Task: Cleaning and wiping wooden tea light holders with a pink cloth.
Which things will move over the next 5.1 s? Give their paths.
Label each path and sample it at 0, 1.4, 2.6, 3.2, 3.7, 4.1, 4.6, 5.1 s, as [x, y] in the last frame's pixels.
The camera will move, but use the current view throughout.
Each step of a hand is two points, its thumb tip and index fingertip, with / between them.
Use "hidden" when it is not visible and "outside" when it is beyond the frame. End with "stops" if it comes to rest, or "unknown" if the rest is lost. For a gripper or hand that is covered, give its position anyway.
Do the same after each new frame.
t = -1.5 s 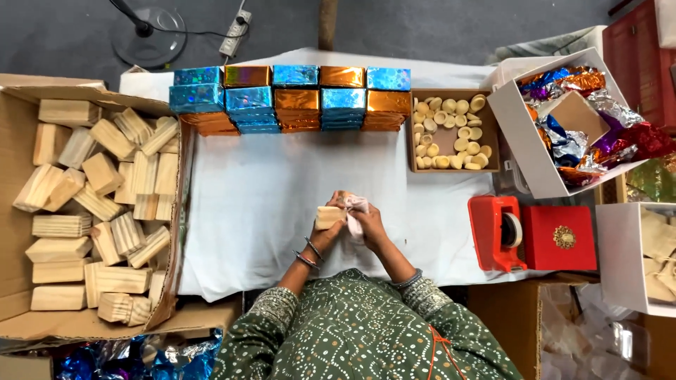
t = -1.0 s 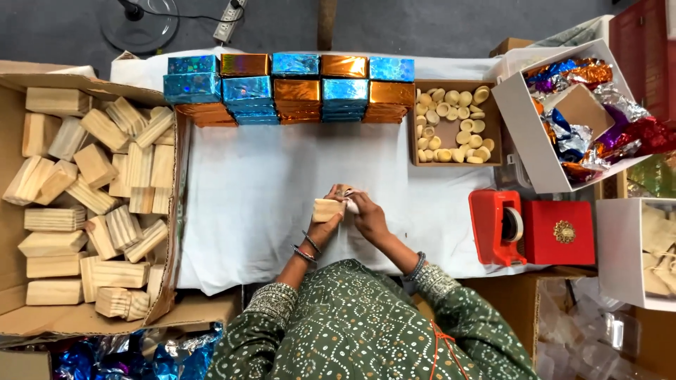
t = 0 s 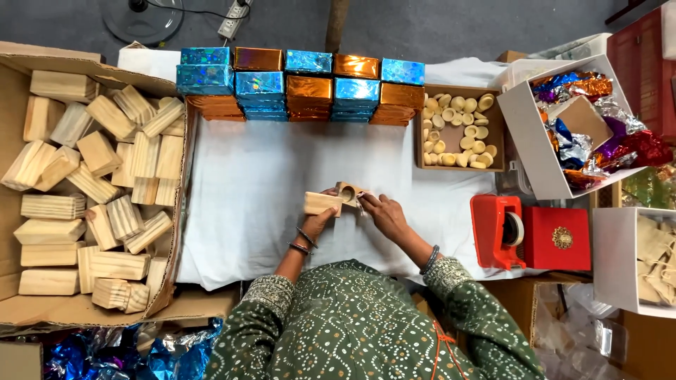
wooden two-hole holder with swivel lid: [337, 198] [342, 207] [344, 199] [340, 206] [340, 210] [326, 204] [328, 194] [343, 212]
pink cloth: [363, 204] [352, 191] [363, 202] [354, 205] [359, 212] [362, 211] [355, 201] [371, 190]
left hand: [337, 207]/[335, 193] [351, 218]/[354, 202] [347, 212]/[345, 197] [346, 216]/[344, 199] [347, 220]/[347, 204] [308, 200]/[315, 198] [326, 200]/[321, 187] [338, 209]/[337, 204]
right hand: [374, 214]/[360, 196] [367, 202]/[354, 187] [363, 217]/[366, 198] [353, 216]/[353, 203] [356, 211]/[352, 204] [354, 220]/[362, 208] [355, 210]/[354, 193] [367, 198]/[368, 187]

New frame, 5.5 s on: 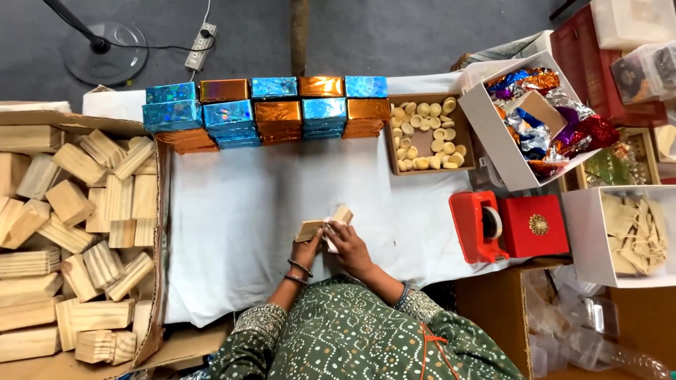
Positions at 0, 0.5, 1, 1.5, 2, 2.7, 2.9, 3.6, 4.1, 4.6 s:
wooden two-hole holder with swivel lid: [325, 223] [324, 230] [326, 228] [333, 222] [321, 208] [316, 211] [317, 215] [314, 206] [313, 212] [318, 224]
pink cloth: [331, 240] [344, 209] [352, 234] [362, 213] [337, 231] [367, 207] [363, 211] [318, 234] [328, 239] [331, 236]
left hand: [322, 231]/[321, 229] [317, 229]/[318, 224] [319, 230]/[320, 228] [325, 227]/[326, 217] [312, 213]/[315, 205] [309, 223]/[321, 199] [308, 234]/[305, 205] [303, 230]/[301, 209] [311, 232]/[300, 208] [314, 233]/[310, 214]
right hand: [337, 248]/[326, 226] [345, 210]/[346, 199] [349, 244]/[349, 227] [364, 202]/[361, 201] [340, 238]/[334, 221] [362, 210]/[364, 198] [359, 216]/[362, 203] [321, 254]/[315, 224] [326, 257]/[325, 226] [329, 251]/[329, 226]

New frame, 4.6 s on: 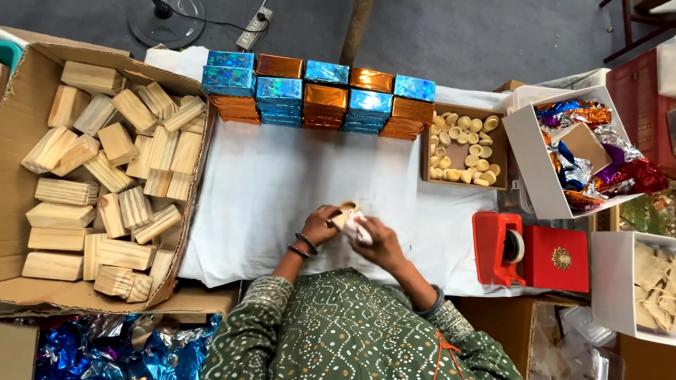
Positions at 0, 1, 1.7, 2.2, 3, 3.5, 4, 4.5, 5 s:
wooden two-hole holder with swivel lid: [343, 215] [343, 217] [342, 216] [348, 204] [345, 212] [335, 205] [326, 202] [327, 205] [338, 205]
pink cloth: [357, 228] [349, 208] [354, 195] [383, 219] [373, 238] [358, 204] [349, 198] [339, 198] [381, 208]
left hand: [338, 224]/[337, 205] [334, 210]/[330, 209] [334, 210]/[328, 206] [341, 214]/[339, 202] [337, 213]/[319, 197] [326, 217]/[317, 203] [310, 210]/[306, 205] stops
right hand: [352, 242]/[357, 218] [348, 217]/[343, 197] [352, 208]/[351, 187] [380, 227]/[383, 211] [368, 242]/[367, 235] [358, 212]/[354, 189] [356, 204]/[351, 187] [343, 203]/[335, 200] [379, 214]/[375, 204]

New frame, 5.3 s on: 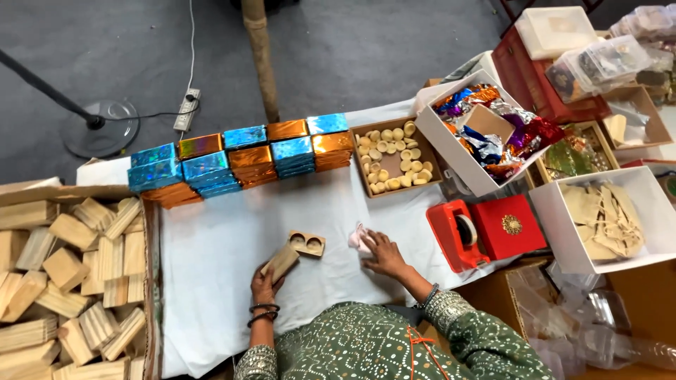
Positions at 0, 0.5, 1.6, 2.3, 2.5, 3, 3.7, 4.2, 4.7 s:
wooden two-hole holder with swivel lid: [297, 250] [292, 243] [278, 245] stops
pink cloth: [359, 239] [375, 239] [375, 239] [341, 248] [331, 251] [340, 261] [352, 259] [345, 261] [351, 255]
small round wooden cup: hidden hidden [333, 236] hidden hidden hidden [322, 244] [324, 250] [330, 251]
left hand: [273, 266]/[270, 261] [261, 270]/[262, 266] [298, 272]/[301, 269] [314, 266]/[319, 264] [312, 260]/[323, 258] [322, 254]/[335, 260] [318, 246]/[329, 245] [321, 249]/[332, 251] [329, 250]/[337, 250]
right hand: [366, 262]/[364, 234] [408, 173]/[408, 162] [346, 225]/[344, 213] [326, 252]/[322, 243] [326, 258]/[323, 244] [336, 261]/[327, 251] [337, 248]/[331, 240] [341, 259]/[332, 252] [342, 251]/[330, 239]

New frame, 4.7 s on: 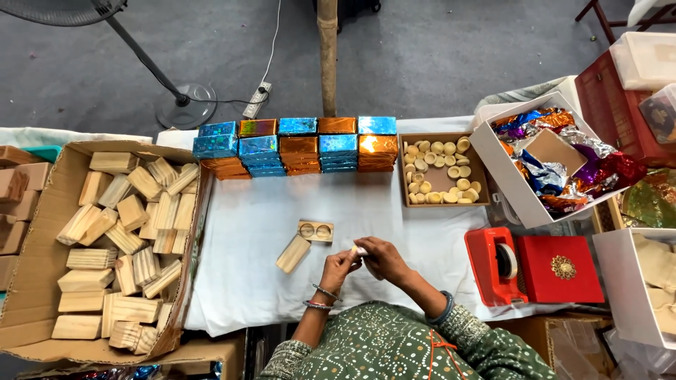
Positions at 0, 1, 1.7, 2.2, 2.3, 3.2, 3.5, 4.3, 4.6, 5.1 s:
pink cloth: [365, 258] [359, 251] [358, 249] [366, 250] [369, 255] [361, 248] [360, 246] [355, 249] [373, 242] [363, 242]
small round wooden cup: [355, 251] [351, 236] [354, 239] [355, 241] [351, 240] [352, 239] [351, 238] [349, 236] [348, 232] [353, 239]
left hand: [354, 250]/[362, 252] [349, 240]/[355, 232] [351, 243]/[359, 245] [352, 243]/[361, 247] [344, 240]/[355, 242] [350, 240]/[357, 238] [350, 240]/[361, 247] [349, 240]/[351, 230] [344, 236]/[348, 229] [354, 240]/[359, 239]
right hand: [365, 253]/[355, 239] [356, 252]/[353, 243] [362, 250]/[354, 233] [365, 248]/[360, 233] [364, 246]/[360, 234] [359, 243]/[353, 226] [363, 247]/[352, 231] [359, 253]/[351, 239] [370, 233]/[365, 223] [362, 243]/[355, 228]

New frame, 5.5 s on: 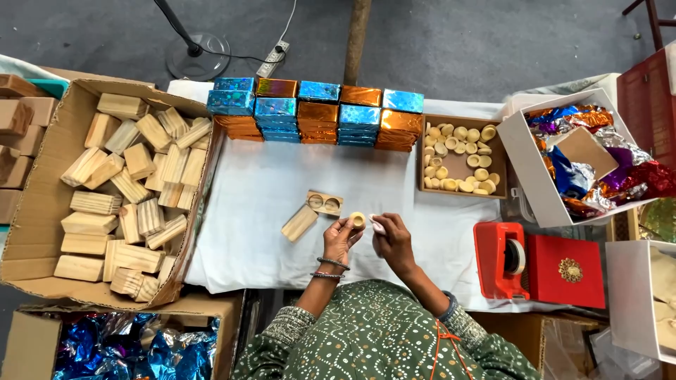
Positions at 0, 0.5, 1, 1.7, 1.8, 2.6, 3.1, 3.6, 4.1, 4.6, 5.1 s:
pink cloth: [377, 228] [379, 234] [370, 245] [400, 241] [400, 240] [400, 238] [402, 238] [409, 237] [422, 236] stops
small round wooden cup: [357, 221] [358, 219] [359, 224] [319, 202] [319, 203] [323, 205] [320, 202] [323, 207] stops
left hand: [351, 220]/[353, 218] [353, 221]/[352, 220] [359, 225]/[357, 221] [318, 202]/[315, 196] [318, 204]/[314, 196] [328, 211]/[320, 198] [323, 208]/[315, 195] [327, 213]/[321, 202] [363, 247]/[362, 256] [357, 244]/[359, 255] [360, 232]/[370, 234]
right hand: [376, 231]/[373, 216] [377, 228]/[372, 217] [363, 230]/[363, 219] [400, 240]/[400, 228] [399, 239]/[400, 229] [398, 238]/[400, 228] [399, 239]/[401, 229] [407, 236]/[409, 227] [443, 187]/[449, 177] [459, 171]/[458, 166] [379, 255]/[376, 242]

